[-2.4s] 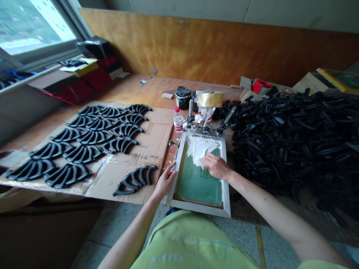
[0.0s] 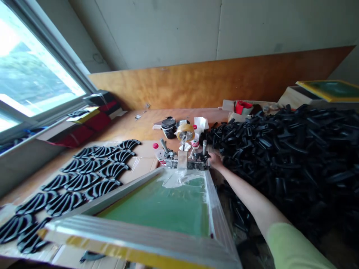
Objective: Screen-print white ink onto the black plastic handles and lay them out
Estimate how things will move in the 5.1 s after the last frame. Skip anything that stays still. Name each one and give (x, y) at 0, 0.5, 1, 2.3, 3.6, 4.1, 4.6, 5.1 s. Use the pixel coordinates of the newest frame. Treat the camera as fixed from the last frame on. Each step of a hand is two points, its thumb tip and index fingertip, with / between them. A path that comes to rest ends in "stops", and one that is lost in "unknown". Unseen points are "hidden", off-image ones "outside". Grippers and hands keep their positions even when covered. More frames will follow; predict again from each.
white wiping cloth: hidden hidden (199, 210) (197, 221) hidden (211, 160) hidden hidden
black plastic handle: hidden hidden (159, 230) (159, 231) (167, 228) hidden hidden hidden

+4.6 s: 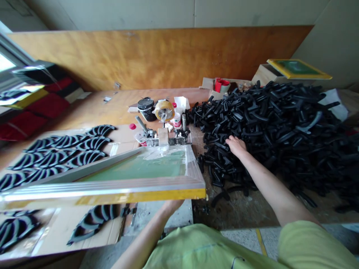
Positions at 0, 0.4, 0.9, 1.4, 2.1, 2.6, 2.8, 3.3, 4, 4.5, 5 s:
aluminium screen-printing frame with green mesh: (140, 170) (140, 170) (140, 170) (143, 195) (164, 194) (166, 193) (167, 194) (186, 151) (177, 138) stops
small ink-covered squeegee: (163, 137) (163, 137) (163, 137) (163, 137) (162, 172) (162, 184) (157, 160) (159, 139) stops
black plastic handle: hidden hidden (167, 174) hidden hidden hidden hidden (169, 174) (90, 237) (113, 199) (114, 201)
bunch of nested black plastic handles: (95, 220) (95, 220) (95, 220) (95, 220) (95, 220) (95, 220) (95, 220) (95, 220) (95, 220) (83, 224) (81, 218)
left hand: (192, 185)/(193, 183) (143, 202)/(149, 198) (119, 199)/(128, 193) (87, 183)/(115, 177) (135, 196)/(138, 185) (133, 196)/(137, 185) (129, 198)/(134, 186) (94, 166)/(112, 156) (70, 242)/(86, 242) (69, 243)/(79, 250) (97, 220)/(87, 217)
right hand: (231, 144)/(226, 145) (209, 160)/(206, 156) (175, 176)/(168, 174) unknown

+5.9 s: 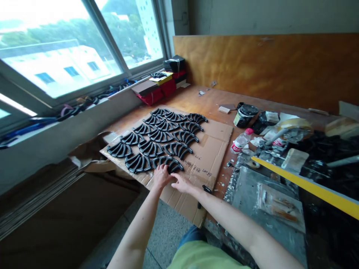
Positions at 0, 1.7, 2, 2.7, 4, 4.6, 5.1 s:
aluminium screen-printing frame with green mesh: (314, 187) (321, 196) (274, 214) (267, 220) (343, 207) (350, 207) (350, 207)
small ink-covered squeegee: (294, 161) (294, 161) (294, 161) (299, 204) outside stops
bunch of nested black plastic handles: (167, 164) (174, 170) stops
black plastic handle: hidden outside hidden hidden (335, 236) (247, 211) (309, 258)
black plastic handle: hidden hidden hidden hidden hidden (324, 227) (288, 207)
left hand: (172, 173)/(168, 166) (286, 174)/(276, 170) (274, 197)/(267, 197) (248, 208)/(240, 194) (290, 178)/(280, 170) (213, 186)/(211, 197) (229, 178)/(223, 179)
right hand: (173, 186)/(170, 174) (295, 219)/(283, 205) (352, 226)/(332, 207) (293, 198)/(287, 195) (309, 213)/(306, 205) (320, 229)/(312, 223) (303, 218)/(295, 210)

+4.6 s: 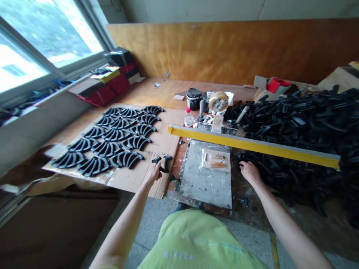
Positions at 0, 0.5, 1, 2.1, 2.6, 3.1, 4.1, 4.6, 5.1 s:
aluminium screen-printing frame with green mesh: (244, 145) (244, 145) (215, 172) (209, 173) (211, 174) (234, 144) (239, 139) stops
small ink-covered squeegee: (217, 123) (217, 123) (217, 123) (212, 158) (213, 147) (216, 124) stops
black plastic handle: (242, 164) (216, 158) hidden hidden hidden (214, 159) (192, 181) hidden hidden
left hand: (164, 161)/(167, 172) (169, 149)/(170, 153) (179, 152)/(186, 152) (186, 168)/(185, 161) (185, 166)/(184, 159) (183, 134)/(186, 130) (195, 177)/(194, 179) unknown
right hand: (240, 165)/(238, 164) (224, 161)/(220, 158) unknown

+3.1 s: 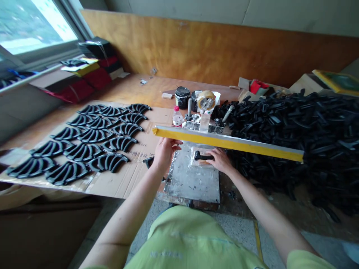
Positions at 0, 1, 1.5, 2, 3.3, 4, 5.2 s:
white wiping cloth: hidden hidden hidden (237, 133) (191, 177) (188, 168) (225, 132)
black plastic handle: (204, 157) (182, 180) hidden hidden (182, 176) (183, 176) (182, 180)
left hand: (172, 132)/(175, 129) (185, 176)/(184, 178) unknown
right hand: (210, 159)/(208, 153) (227, 131)/(224, 131) (212, 121)/(212, 123) (239, 132)/(237, 132) (196, 180)/(188, 180) (186, 169)/(185, 166) (232, 138)/(228, 132)

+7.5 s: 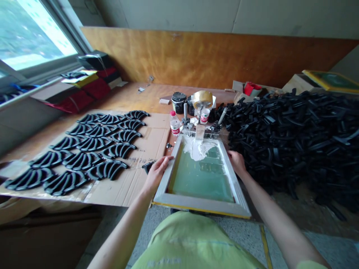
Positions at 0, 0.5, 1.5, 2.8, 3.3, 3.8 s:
aluminium screen-printing frame with green mesh: (201, 172) (197, 173) (197, 174) (211, 138) (211, 138) (204, 169)
small ink-covered squeegee: (200, 132) (201, 144) (200, 159) (201, 127) stops
left hand: (169, 159)/(173, 157) (175, 169)/(173, 163) (175, 169)/(174, 164) unknown

